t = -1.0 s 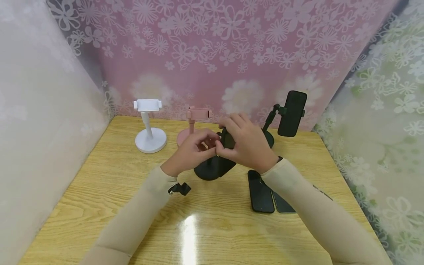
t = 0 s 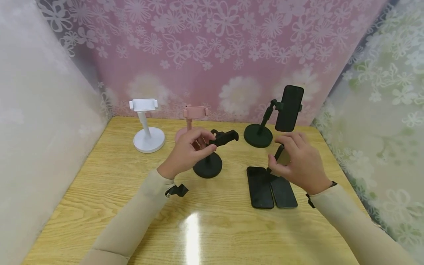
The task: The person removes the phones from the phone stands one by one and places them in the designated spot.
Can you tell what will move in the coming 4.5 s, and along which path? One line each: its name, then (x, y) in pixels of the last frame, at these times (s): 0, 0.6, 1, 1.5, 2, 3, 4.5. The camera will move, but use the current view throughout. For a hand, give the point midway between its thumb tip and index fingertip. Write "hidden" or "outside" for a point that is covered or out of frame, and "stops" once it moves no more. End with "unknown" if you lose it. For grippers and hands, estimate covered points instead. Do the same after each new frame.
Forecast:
black smartphone: (276, 162) (311, 181) (315, 185) (307, 188) stops
black phone stand: (210, 151) (212, 151) (211, 151) (212, 151) (212, 151) (212, 146) (228, 124)
left hand: (220, 144) (219, 144) (218, 144) (219, 144) (219, 144) (221, 134) (230, 125)
right hand: (278, 147) (306, 162) (306, 166) (297, 167) (293, 168) (266, 152) (285, 137)

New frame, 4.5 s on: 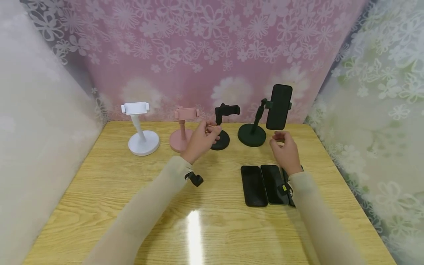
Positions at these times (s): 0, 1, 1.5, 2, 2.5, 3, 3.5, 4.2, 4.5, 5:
black smartphone: (279, 107) (276, 106) (288, 114) (249, 134) (189, 144) (185, 149) (194, 151) (193, 144) (196, 147) (193, 150)
dark green phone stand: (258, 119) (256, 121) (261, 125) (227, 148) (181, 162) (177, 163) (179, 162) (179, 158) (181, 156) (183, 157)
left hand: (221, 125) (198, 139) (219, 136) (221, 142) (190, 147) (185, 156) (194, 155) (192, 149) stops
right hand: (276, 135) (286, 118) (296, 129) (265, 148) (216, 152) (207, 155) (211, 149) (211, 137) (214, 142) (211, 145)

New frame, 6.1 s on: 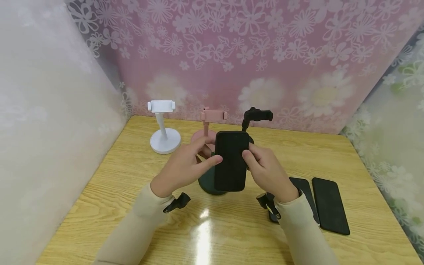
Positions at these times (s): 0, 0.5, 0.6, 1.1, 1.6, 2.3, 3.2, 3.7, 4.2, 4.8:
left hand: (224, 151) (225, 148) (225, 152) (223, 159) (222, 161) (221, 162) (221, 168) (219, 158) (219, 158) (223, 161)
right hand: (250, 157) (250, 158) (249, 157) (246, 155) (246, 155) (245, 142) (241, 144) (239, 143) (235, 132) (218, 136)

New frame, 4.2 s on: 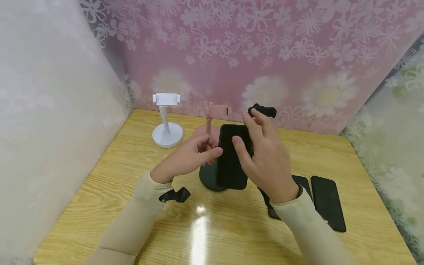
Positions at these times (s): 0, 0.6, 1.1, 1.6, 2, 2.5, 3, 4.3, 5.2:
black smartphone: (233, 157) (225, 161) (226, 159) (225, 155) (229, 147) (234, 148) (230, 149) stops
left hand: (223, 152) (227, 155) (226, 157) (224, 157) (224, 151) (224, 155) (224, 154) (229, 154) (231, 150)
right hand: (241, 126) (224, 130) (226, 136) (227, 136) (227, 133) (226, 133) (226, 134) (232, 135) (233, 133)

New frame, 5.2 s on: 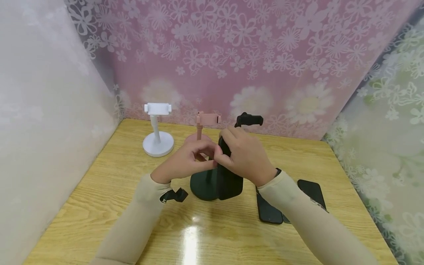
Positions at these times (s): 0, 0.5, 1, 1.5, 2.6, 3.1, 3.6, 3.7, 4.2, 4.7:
black smartphone: (230, 166) (224, 169) (244, 170) (259, 187) (248, 196) (248, 193) stops
dark green phone stand: (209, 170) (206, 171) (213, 167) (214, 167) (214, 168) (213, 168) (216, 167) stops
left hand: (224, 159) (226, 161) (231, 156) stops
right hand: (225, 144) (229, 146) (247, 150) (260, 166) (239, 176) (238, 174) (243, 165) (248, 154) (262, 149) (255, 144)

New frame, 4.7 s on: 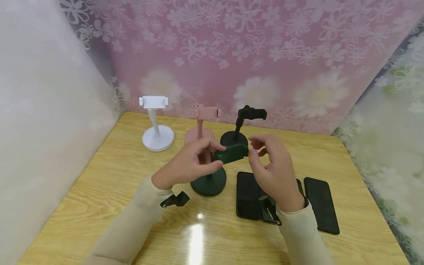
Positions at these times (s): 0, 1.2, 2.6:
left hand: (228, 157) (221, 145) unknown
right hand: (254, 145) (242, 145) unknown

